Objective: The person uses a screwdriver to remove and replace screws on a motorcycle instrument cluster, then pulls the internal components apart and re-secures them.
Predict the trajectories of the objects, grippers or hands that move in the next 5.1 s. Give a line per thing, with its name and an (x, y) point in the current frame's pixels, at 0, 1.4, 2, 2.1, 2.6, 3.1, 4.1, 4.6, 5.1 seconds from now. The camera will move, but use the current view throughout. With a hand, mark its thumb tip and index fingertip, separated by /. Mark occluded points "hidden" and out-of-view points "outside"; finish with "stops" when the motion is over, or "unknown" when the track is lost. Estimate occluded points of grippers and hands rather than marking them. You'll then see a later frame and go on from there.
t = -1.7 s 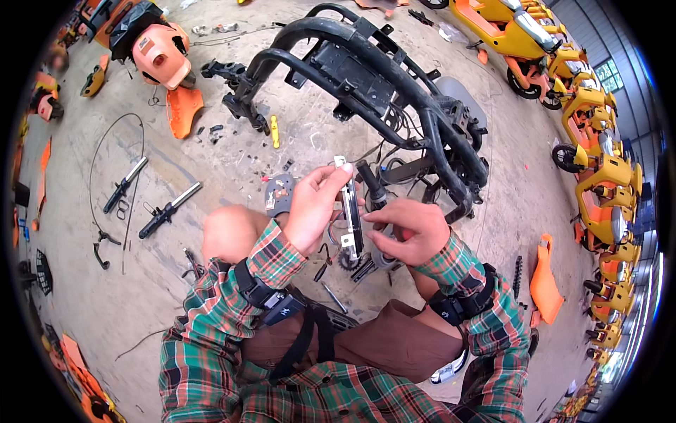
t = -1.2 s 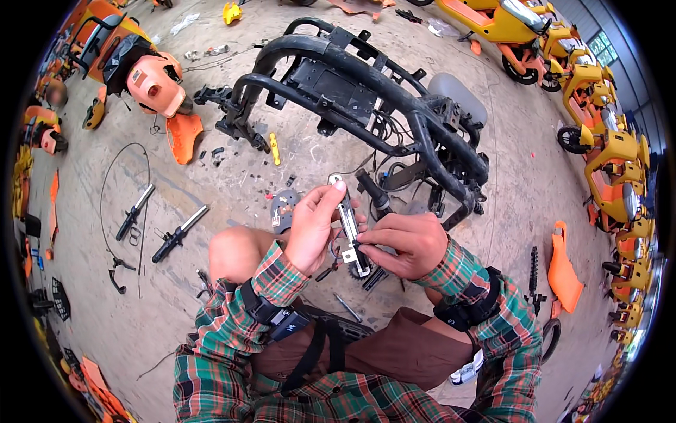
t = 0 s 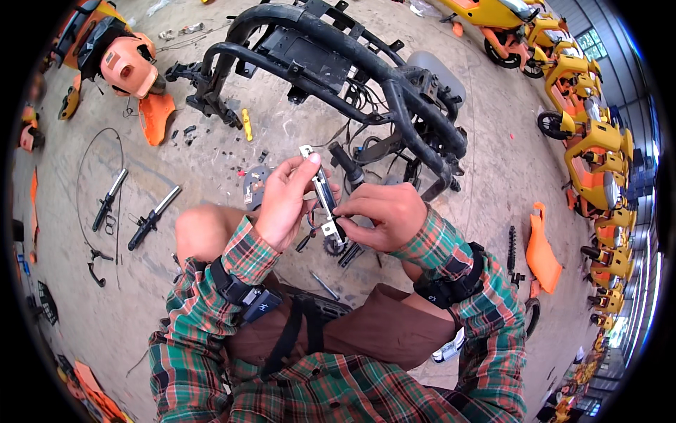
black oval instrument cluster: (323, 197) (302, 192) (299, 185) (298, 184) (303, 182) (299, 185) (306, 193) stops
black and red screwdriver: hidden (372, 217) hidden hidden hidden (406, 198) (390, 222) (385, 222) (389, 228)
left hand: (311, 156)/(318, 165) (279, 144)/(308, 156) (275, 138)/(304, 150) (272, 139)/(302, 150) (280, 134)/(309, 147) (270, 139)/(301, 152) (283, 149)/(303, 160) (281, 147)/(303, 158) (281, 144)/(302, 154)
right hand: (347, 220)/(342, 214) (351, 226)/(352, 217) (306, 253)/(308, 251) (307, 257)/(310, 253) (310, 243)/(314, 242) (441, 133)/(420, 132) (490, 176)/(457, 184) (484, 172)/(452, 191) (487, 183)/(456, 209)

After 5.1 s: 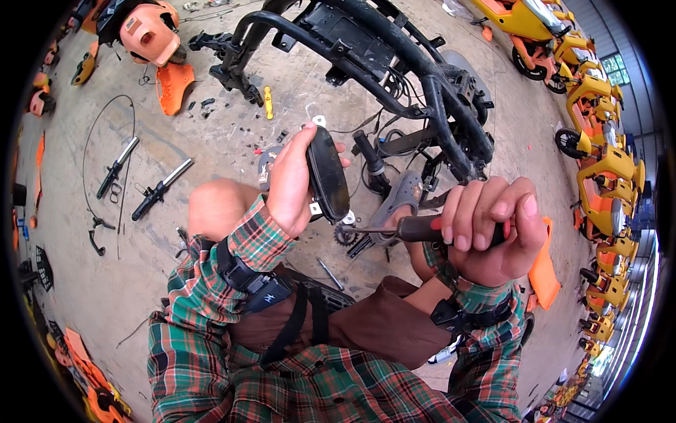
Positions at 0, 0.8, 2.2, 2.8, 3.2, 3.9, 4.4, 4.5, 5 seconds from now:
black oval instrument cluster: (328, 174) (319, 176) (316, 175) (316, 171) (315, 172) (315, 172) (313, 171) stops
black and red screwdriver: (427, 227) (415, 220) (400, 205) (408, 209) stops
left hand: (307, 124)/(327, 137) (301, 127)/(321, 141) (295, 128)/(312, 140) (295, 124)/(316, 137) (293, 125)/(315, 136) stops
right hand: (529, 194)/(498, 216) (512, 179)/(479, 200) (418, 200)/(431, 130) (423, 209)/(433, 150) (428, 210)/(435, 151) (431, 215)/(432, 150) (428, 211)/(441, 148) (429, 213)/(437, 153) (417, 215)/(435, 152)

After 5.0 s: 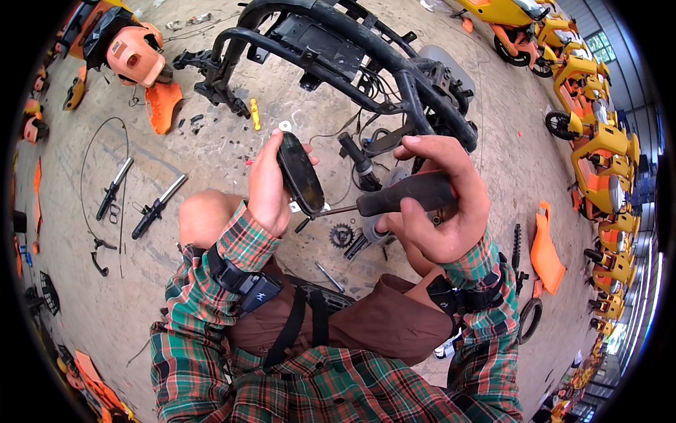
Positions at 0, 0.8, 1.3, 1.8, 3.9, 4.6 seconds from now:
black and red screwdriver: (386, 200) (373, 215) (351, 264) (377, 247) (389, 197) (409, 194)
left hand: (276, 132)/(298, 141) (269, 133)/(291, 141) (265, 128)/(294, 129) (263, 133)/(294, 136) (268, 132)/(294, 137) (263, 129)/(291, 135)
right hand: (399, 206)/(409, 142) (391, 238)/(383, 194) (335, 331)/(325, 330) (368, 356)/(360, 363) (412, 197)/(423, 137) (393, 184)/(399, 158)

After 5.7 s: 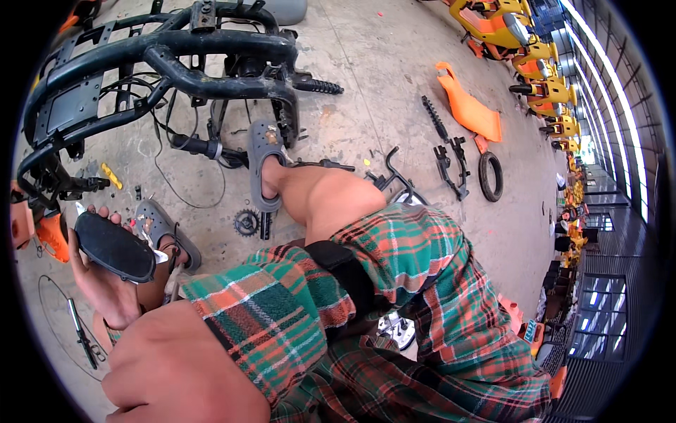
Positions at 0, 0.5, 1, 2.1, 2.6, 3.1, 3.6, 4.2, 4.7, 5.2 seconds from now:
black oval instrument cluster: (114, 247) (109, 249) (119, 245) (115, 246) (120, 250) (116, 248) (130, 244) (126, 235) (121, 250) (123, 246)
black and red screwdriver: hidden hidden hidden (108, 248) (116, 246) (125, 243) (133, 240) (120, 323) (269, 232) (368, 176)
left hand: (75, 232)/(93, 206) (72, 225)/(87, 206) (82, 217)/(95, 211) (81, 225)/(99, 208) (78, 202)/(99, 190) (68, 220)/(89, 203) (88, 228)/(109, 208) (79, 220)/(104, 197) (75, 229)/(101, 204) (75, 229)/(101, 203)
right hand: outside outside (149, 407)/(141, 390) (102, 262)/(77, 239) unknown

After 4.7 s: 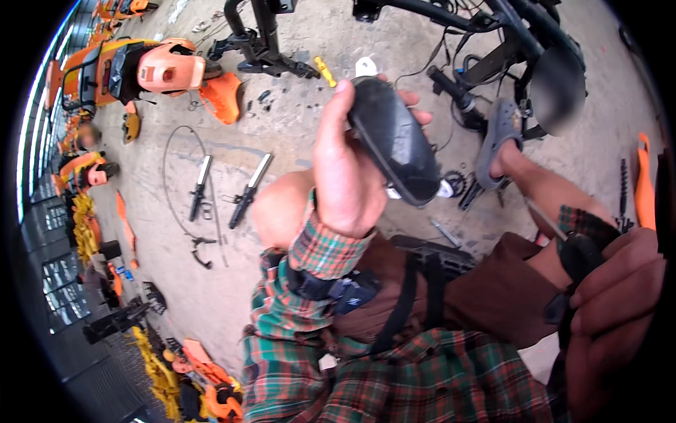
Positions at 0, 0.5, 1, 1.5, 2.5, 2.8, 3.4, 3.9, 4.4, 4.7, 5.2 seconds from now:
black oval instrument cluster: (394, 140) (395, 136) (393, 137) (375, 149) (378, 127) (375, 123) (375, 125) (416, 166) (420, 171) (412, 160) (402, 149)
black and red screwdriver: (620, 243) (632, 234) (640, 243) (635, 213) (455, 193) (458, 179) (460, 180) (526, 135) (519, 140) (516, 147) (499, 181)
left hand: (337, 78)/(388, 76) (335, 79)/(388, 76) (335, 74)/(386, 74) (325, 88)/(377, 83) (314, 89)/(358, 76) (307, 89)/(352, 78) (309, 91)/(354, 76) (358, 97)/(436, 99) (362, 100)/(446, 108) (348, 90)/(431, 95) (335, 85)/(412, 82)

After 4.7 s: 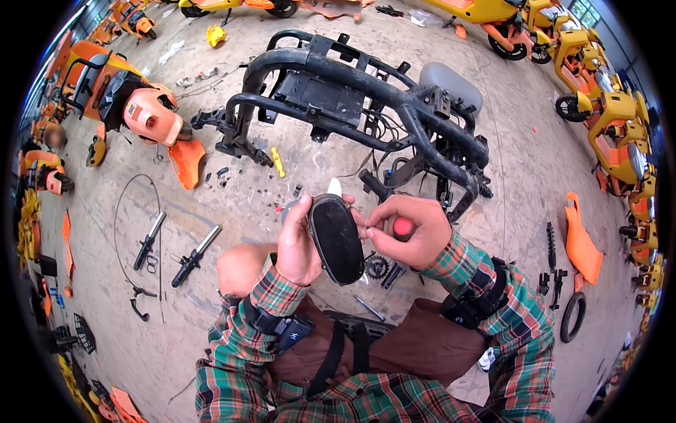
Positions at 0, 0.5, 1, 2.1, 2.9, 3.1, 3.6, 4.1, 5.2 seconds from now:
black oval instrument cluster: (336, 239) (330, 232) (330, 231) (328, 230) (316, 217) (307, 212) (303, 217) (326, 211) (334, 226)
black and red screwdriver: (402, 227) (394, 250) (391, 249) (388, 252) hidden hidden hidden hidden (444, 211)
left hand: (300, 192)/(351, 198) (292, 187)/(340, 189) (294, 186)/(338, 190) (292, 185)/(337, 187) (274, 178)/(316, 176) (265, 177)/(306, 172) (268, 182)/(309, 179) (290, 172)/(329, 172) (299, 184)/(338, 185)
right hand: (373, 239)/(373, 223) (374, 266)/(369, 255) (372, 262)/(369, 252) (371, 258)/(370, 251) (365, 227)/(373, 228) (347, 240)/(358, 234) (362, 287)/(369, 285) (365, 234)/(365, 232) (516, 159)/(488, 176)

